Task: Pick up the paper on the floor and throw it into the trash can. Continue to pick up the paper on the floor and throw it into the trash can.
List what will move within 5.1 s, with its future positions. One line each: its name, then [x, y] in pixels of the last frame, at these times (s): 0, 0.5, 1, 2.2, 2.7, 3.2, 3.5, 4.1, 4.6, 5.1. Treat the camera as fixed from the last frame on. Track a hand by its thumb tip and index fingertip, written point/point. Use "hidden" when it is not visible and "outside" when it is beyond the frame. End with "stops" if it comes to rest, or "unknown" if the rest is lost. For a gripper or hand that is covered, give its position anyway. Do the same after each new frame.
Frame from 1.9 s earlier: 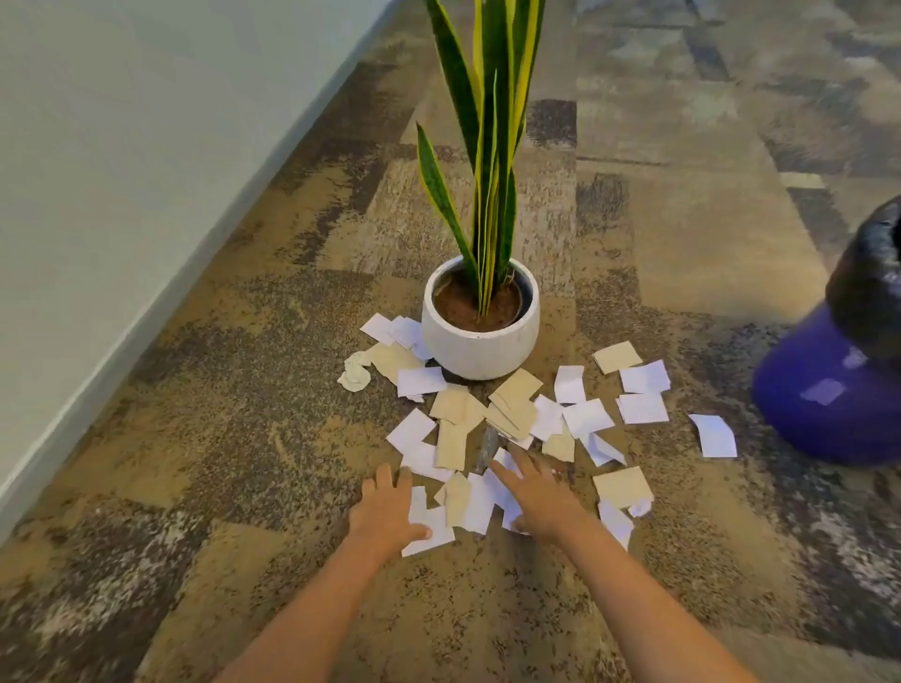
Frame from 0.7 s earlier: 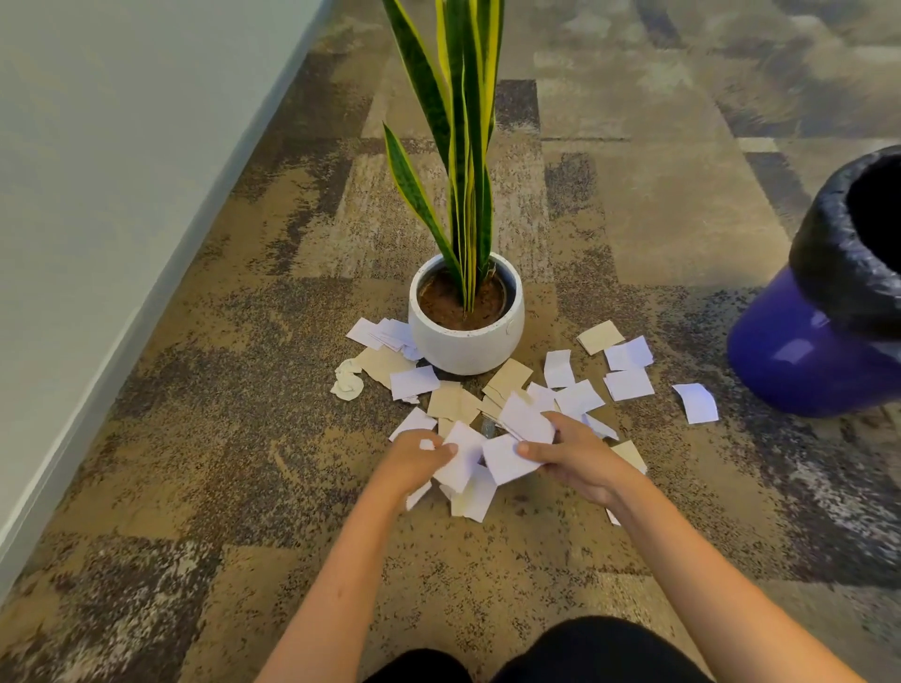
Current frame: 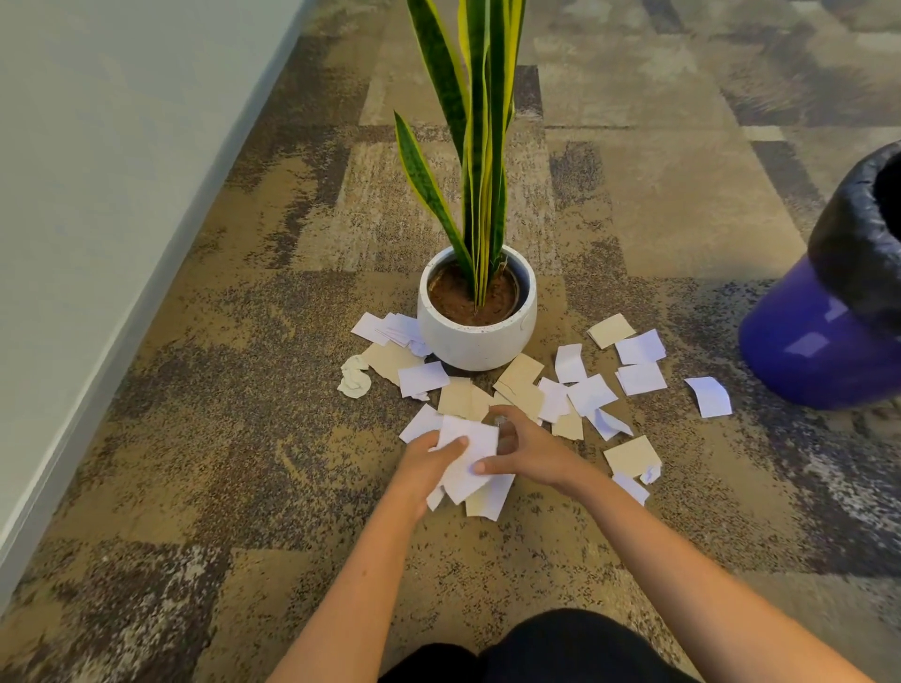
bunch of mostly white paper scraps: [467, 453] [398, 499] [412, 510] [575, 360] [648, 304] [748, 252] outside hidden hidden hidden
left hand: [458, 441]/[459, 441] [394, 485]/[394, 483] [406, 496]/[408, 494] [552, 342]/[553, 332] [609, 296]/[617, 295] [626, 273]/[622, 277] [584, 332]/[580, 334] [472, 447]/[469, 444] [452, 444]/[436, 405] [470, 465]/[439, 419]
right hand: [471, 465]/[487, 416] [465, 485]/[492, 462] [469, 460]/[491, 463] [616, 330]/[586, 340] [612, 347]/[616, 320] [754, 266]/[781, 234] outside outside [613, 427]/[628, 383] [605, 487]/[615, 449]

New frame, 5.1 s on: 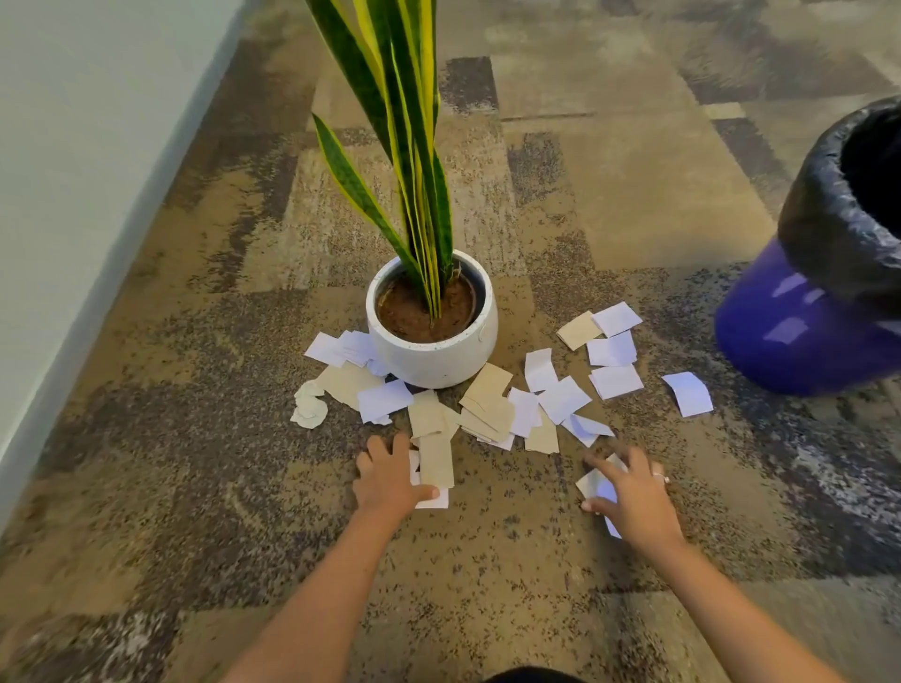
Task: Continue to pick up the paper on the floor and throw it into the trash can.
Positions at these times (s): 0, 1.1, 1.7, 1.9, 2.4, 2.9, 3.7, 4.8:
bunch of beige and white paper scraps: [429, 472] [460, 459] [467, 452] [454, 454] [441, 464] [458, 467] [401, 493] [404, 495]
left hand: [437, 492]/[402, 444] [480, 472]/[481, 462] [442, 417]/[435, 413] [449, 409]/[453, 399] [437, 423]/[462, 427] [466, 462]/[451, 427] [402, 487]/[377, 450] [403, 493]/[378, 453]
right hand: [583, 502]/[592, 459] [472, 419]/[464, 429] [475, 440]/[479, 429] [460, 448]/[453, 450] [460, 461]/[439, 430] [467, 450]/[474, 426] [517, 494]/[526, 490] [473, 445]/[479, 434]

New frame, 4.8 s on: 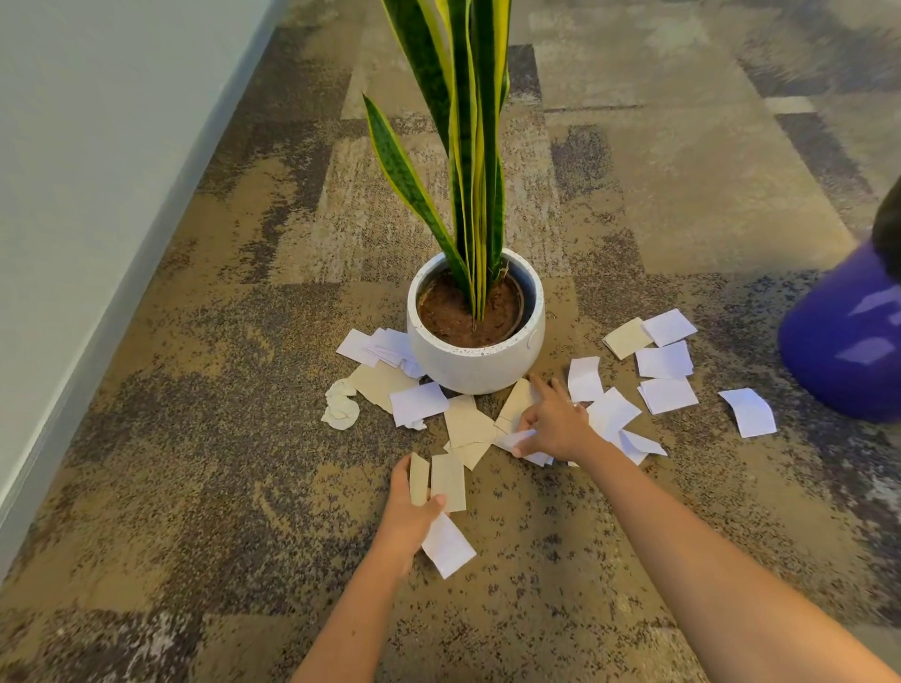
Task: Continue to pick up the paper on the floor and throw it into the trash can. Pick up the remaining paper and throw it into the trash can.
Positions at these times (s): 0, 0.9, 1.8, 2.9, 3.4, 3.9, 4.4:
bunch of beige and white paper scraps: [442, 507] [449, 493] [529, 441] [634, 415] outside outside hidden
left hand: [439, 503]/[412, 459] [450, 489]/[401, 452] [510, 436]/[510, 397] [551, 497]/[538, 442] [568, 514]/[567, 449] [571, 511]/[572, 447] [563, 518]/[566, 445]
right hand: [515, 456]/[521, 445] [530, 480]/[555, 423] [518, 429]/[519, 415] [648, 403]/[669, 388] outside outside [772, 310]/[753, 293]

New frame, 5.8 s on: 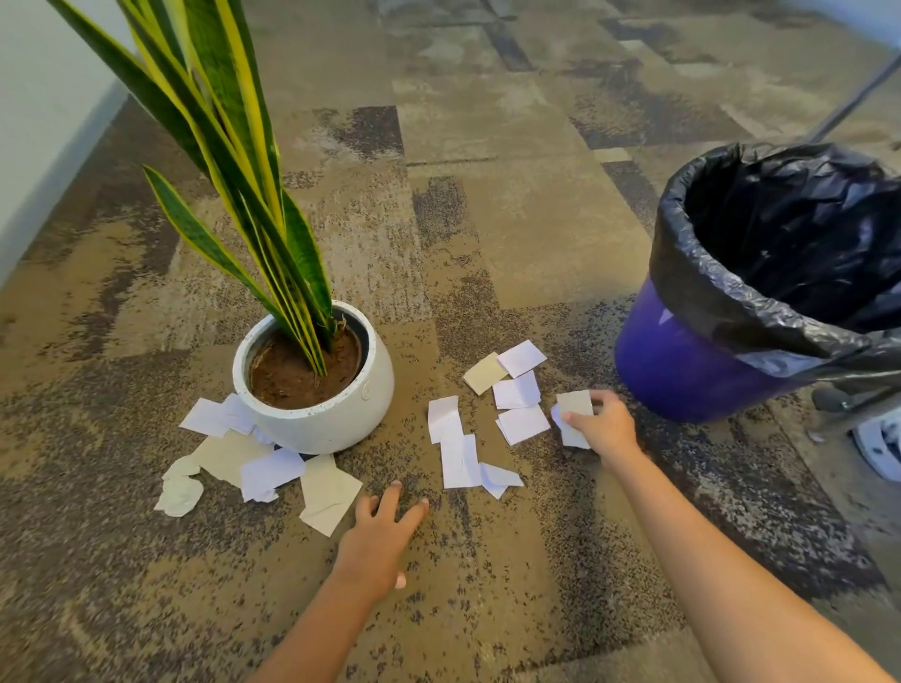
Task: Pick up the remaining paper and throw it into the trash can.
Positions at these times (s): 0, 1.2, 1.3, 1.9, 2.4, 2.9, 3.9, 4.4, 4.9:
stack of white and beige paper squares: [573, 417] [514, 453] [507, 472] [499, 498] [490, 459] [461, 453] [449, 474] stops
left hand: [398, 571]/[423, 494] [408, 564]/[420, 500] [427, 522]/[423, 480] [459, 461]/[455, 410] [466, 438]/[473, 456] [453, 447]/[453, 443] [439, 463]/[441, 458] stops
right hand: [568, 415]/[582, 399] [502, 451]/[507, 443] [493, 478]/[500, 471] [507, 500]/[505, 471] [488, 449]/[496, 438] [466, 424]/[468, 437] [523, 397]/[489, 362] [510, 392]/[546, 354] [517, 388]/[548, 349]

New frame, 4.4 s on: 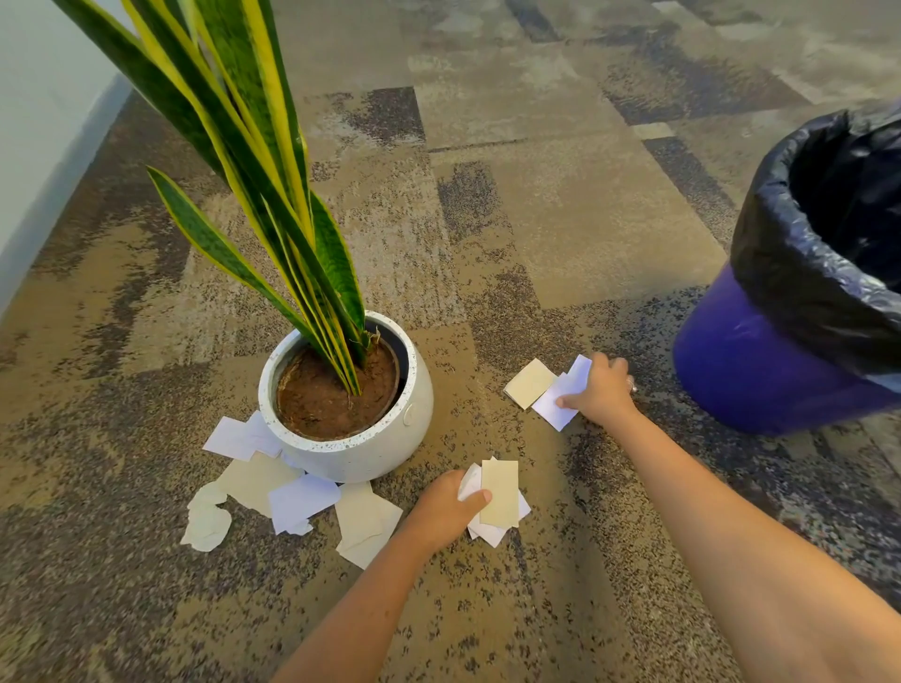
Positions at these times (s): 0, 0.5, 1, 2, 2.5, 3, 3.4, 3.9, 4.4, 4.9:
stack of white and beige paper squares: [496, 499] [496, 498] [496, 499] [496, 499] [496, 500] [496, 500] [493, 497] [512, 501] [619, 380] outside
left hand: [486, 488]/[485, 478] [486, 488]/[483, 479] [486, 489]/[482, 479] [485, 489]/[482, 478] [485, 488]/[481, 479] [486, 488]/[483, 481] [483, 494]/[484, 485] [490, 500]/[504, 487] [404, 577]/[368, 522] [407, 578]/[371, 518]
right hand: [558, 403]/[597, 359] [565, 398]/[598, 354] [566, 399]/[579, 388] [529, 380]/[530, 379] [460, 406]/[462, 391] [467, 400]/[478, 377] [501, 441]/[505, 436] [510, 501]/[520, 482] [615, 383]/[650, 348] outside

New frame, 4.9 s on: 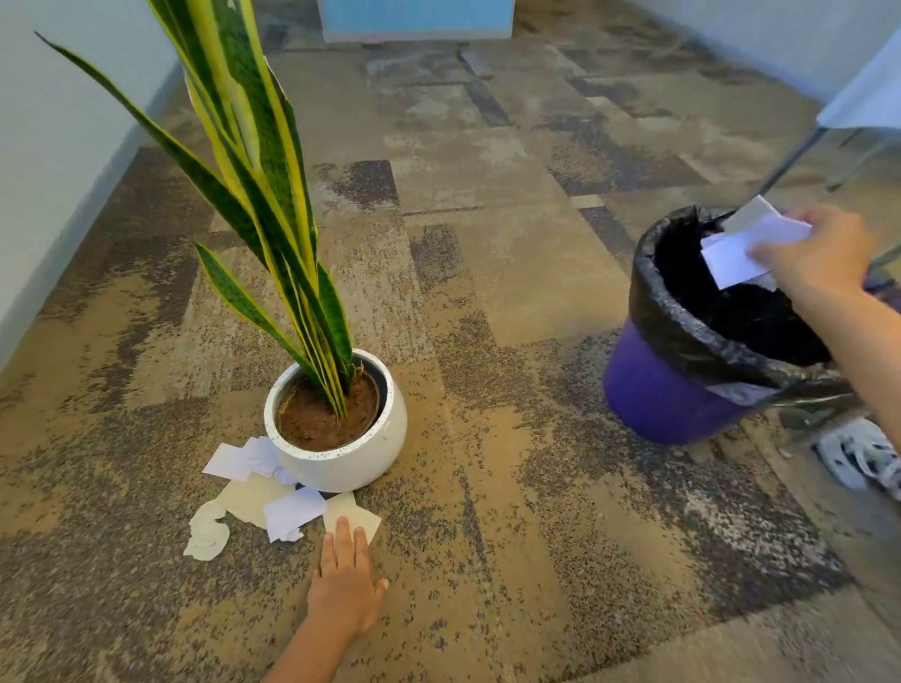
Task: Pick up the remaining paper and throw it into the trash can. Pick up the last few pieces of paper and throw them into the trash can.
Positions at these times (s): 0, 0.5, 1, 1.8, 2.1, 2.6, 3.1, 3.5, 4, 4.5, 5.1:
bunch of torn beige and white paper: [287, 510] [287, 510] [287, 510] [349, 532] [365, 537] [391, 531] [405, 531] [402, 531] [400, 533] [369, 552] [390, 530]
left hand: [386, 573]/[354, 524] [386, 567]/[356, 520] [379, 563]/[356, 522] [344, 543]/[316, 515] [370, 549]/[340, 527] [262, 496]/[219, 497] [272, 487]/[213, 489] [288, 503]/[251, 487] [285, 514]/[273, 507] [350, 551]/[350, 528] [367, 555]/[342, 510]
right hand: [747, 254]/[774, 238] [725, 267]/[750, 252] [494, 391]/[491, 388] [443, 546]/[440, 485] [380, 526]/[395, 506] [388, 530]/[394, 516] [401, 532]/[404, 514] [400, 534]/[401, 517] [397, 534]/[400, 516] [379, 538]/[365, 539] [371, 536]/[382, 516]

